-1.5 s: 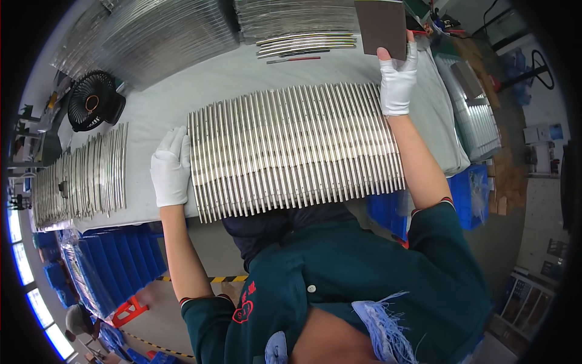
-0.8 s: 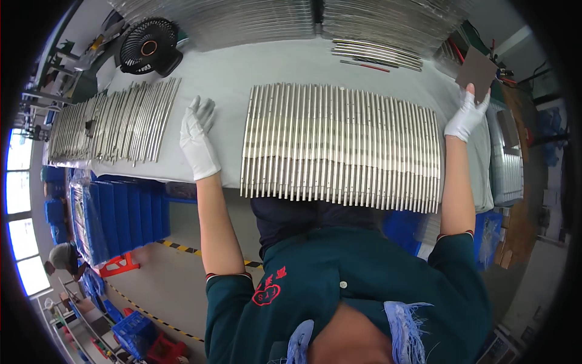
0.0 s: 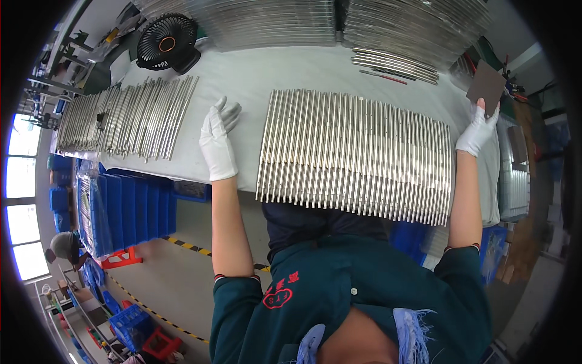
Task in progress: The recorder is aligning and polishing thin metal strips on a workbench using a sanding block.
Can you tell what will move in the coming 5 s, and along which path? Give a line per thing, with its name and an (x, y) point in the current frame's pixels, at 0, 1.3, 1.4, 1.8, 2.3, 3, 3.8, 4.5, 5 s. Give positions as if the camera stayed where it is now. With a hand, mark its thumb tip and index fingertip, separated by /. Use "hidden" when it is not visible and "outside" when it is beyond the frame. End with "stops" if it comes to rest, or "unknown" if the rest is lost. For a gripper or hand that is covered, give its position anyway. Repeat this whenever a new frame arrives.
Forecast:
batch of shiny metal rods: (358, 155) (358, 153) (357, 153) (360, 154) (356, 159) (357, 158) (361, 168) (345, 161) (346, 161)
left hand: (210, 108)/(223, 98) (296, 101)/(288, 76) (310, 101)/(302, 75) (305, 104)/(301, 76) (376, 123)/(375, 92) (358, 128)/(355, 88) (422, 148)/(427, 117) (386, 141)/(390, 107) (397, 149)/(401, 115)
right hand: (480, 97)/(496, 100) (480, 97)/(494, 100) (479, 95)/(495, 99) (482, 97)/(493, 97) (483, 97)/(496, 100) (478, 95)/(492, 96) (476, 94)/(489, 91) (474, 92)/(483, 89) (482, 98)/(488, 95)

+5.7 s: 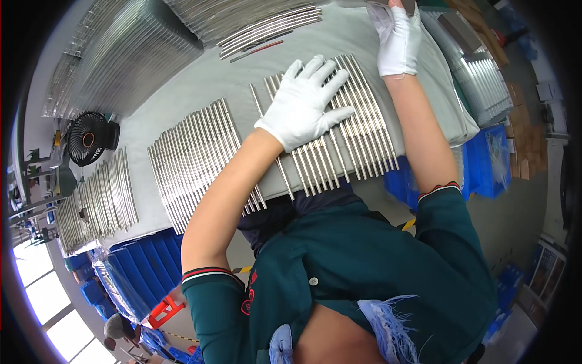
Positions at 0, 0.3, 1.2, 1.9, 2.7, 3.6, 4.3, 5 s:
brown sanding block: (403, 5) (407, 5) outside outside outside outside (302, 17) outside
batch of shiny metal rods: (273, 146) (265, 138) (252, 150) (258, 145) (262, 144) (268, 139) (252, 146) (267, 138)
left hand: (351, 111)/(343, 70) (373, 124)/(364, 77) (343, 182)/(339, 127) (277, 169)/(248, 129) (238, 165)/(205, 140) (209, 166)/(168, 146) (134, 192)/(163, 144) (247, 217)/(209, 173)
right hand: outside outside (367, 7)/(373, 1) (351, 9)/outside (358, 9)/outside (354, 8)/outside (312, 39)/(326, 3) (379, 1)/outside

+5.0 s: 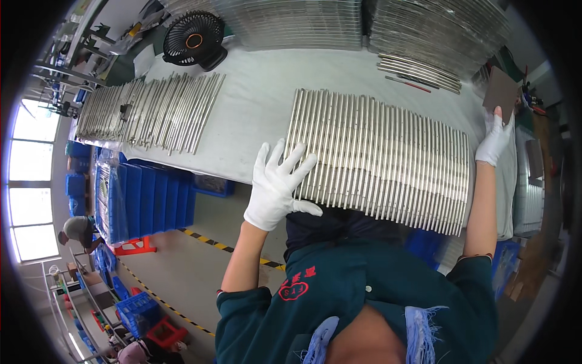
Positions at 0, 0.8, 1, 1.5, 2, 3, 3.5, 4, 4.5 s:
brown sanding block: (500, 94) (500, 93) (500, 94) (499, 94) (498, 93) (497, 93) (501, 93) (303, 49) (261, 61)
batch of shiny metal rods: (384, 158) (379, 154) (379, 154) (378, 155) (379, 158) (381, 160) (373, 158) (331, 153) (308, 150)
left hand: (321, 214)/(311, 154) (319, 211)/(302, 154) (313, 208)/(291, 153) (332, 221)/(321, 160) (335, 210)/(314, 149) (352, 228)/(352, 169) (324, 213)/(308, 159) (308, 213)/(304, 158) (299, 215)/(305, 175)
right hand: (500, 107)/(505, 103) (497, 106)/(508, 104) (496, 105)/(507, 104) (497, 106)/(507, 104) (496, 103)/(506, 103) (494, 103)/(505, 102) (496, 104)/(511, 104) (339, 50)/(309, 70) (283, 61)/(265, 79)

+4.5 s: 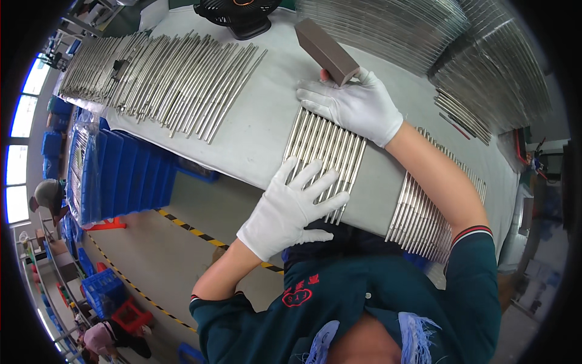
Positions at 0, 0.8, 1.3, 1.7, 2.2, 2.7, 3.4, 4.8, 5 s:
brown sanding block: (326, 51) (358, 63) (357, 40) (443, 92) (405, 83) (427, 98) (400, 80) (467, 124) (455, 113)
batch of shiny metal rods: (359, 173) (370, 176) (348, 168) (402, 191) (397, 188) (404, 193) (392, 183) (384, 177) (383, 177)
left hand: (327, 236)/(344, 197) (342, 253)/(362, 224) (308, 235)/(316, 193) (393, 256)/(423, 229) (369, 251)/(398, 222) (391, 265)/(418, 245) (370, 253)/(399, 231) (415, 273)/(445, 255) (407, 268)/(435, 253)
right hand: (352, 62)/(325, 74) (387, 78)/(354, 87) (388, 57)/(346, 52) (463, 107)/(430, 105) (422, 93)/(392, 91) (446, 108)/(420, 109) (420, 89)/(387, 89) (484, 134)/(464, 133) (471, 126)/(441, 118)

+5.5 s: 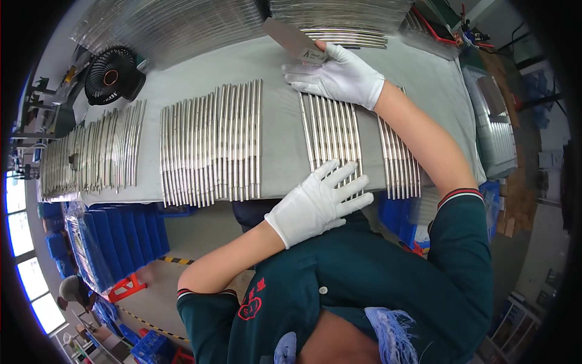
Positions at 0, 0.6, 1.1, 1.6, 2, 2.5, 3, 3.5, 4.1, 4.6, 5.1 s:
brown sanding block: (295, 41) (299, 35) (386, 36) (351, 41) (345, 41) (341, 40) (426, 82) (430, 91) stops
batch of shiny metal rods: (260, 143) (258, 144) (280, 145) (283, 141) (283, 142) (281, 143) (258, 143) (261, 141) (270, 142) (278, 136) (290, 138)
left hand: (343, 221)/(366, 192) (333, 225)/(354, 195) (387, 227)/(418, 196) (376, 226)/(404, 204) (373, 224)/(403, 203) (374, 221)/(402, 199) (281, 207)/(262, 150) (196, 138)/(171, 125) (197, 138)/(175, 123) (189, 129)/(164, 119) (196, 127)/(174, 117)
right hand: (319, 40)/(289, 56) (328, 34)/(295, 49) (410, 44)/(381, 49) (378, 48)/(354, 60) (375, 48)/(339, 59) (369, 46)/(335, 53) (439, 84)/(439, 78) (284, 180)/(262, 139) (347, 172)/(325, 128) (235, 172)/(217, 145) (340, 215)/(330, 163)

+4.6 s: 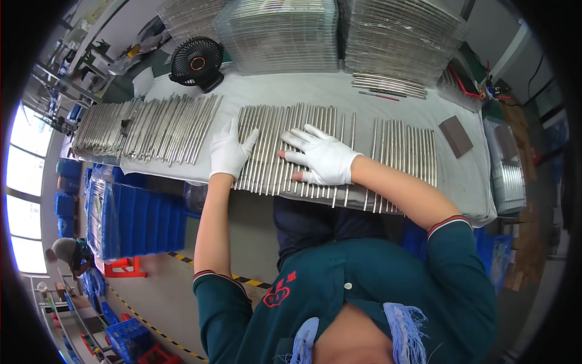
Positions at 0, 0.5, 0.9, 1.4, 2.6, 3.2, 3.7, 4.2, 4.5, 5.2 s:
batch of shiny metal rods: (332, 157) (344, 158) (355, 160) (355, 159) (359, 160) (359, 158) (354, 160) stops
left hand: (255, 133)/(233, 118) (264, 132)/(245, 119) (295, 143)/(273, 128) (310, 208)/(284, 164) (313, 219)/(299, 171) (299, 210)/(286, 158) (275, 205)/(256, 160) (258, 194)/(242, 165) (287, 136)/(287, 120) (308, 115)/(309, 110)
right hand: (293, 177)/(281, 151) (375, 229)/(374, 183) (367, 223)/(370, 178) (360, 222)/(360, 175) (389, 228)/(391, 179) (381, 228)/(385, 182) (403, 227)/(406, 182) (399, 211)/(400, 174) (355, 171)/(345, 142) (312, 125)/(320, 111)

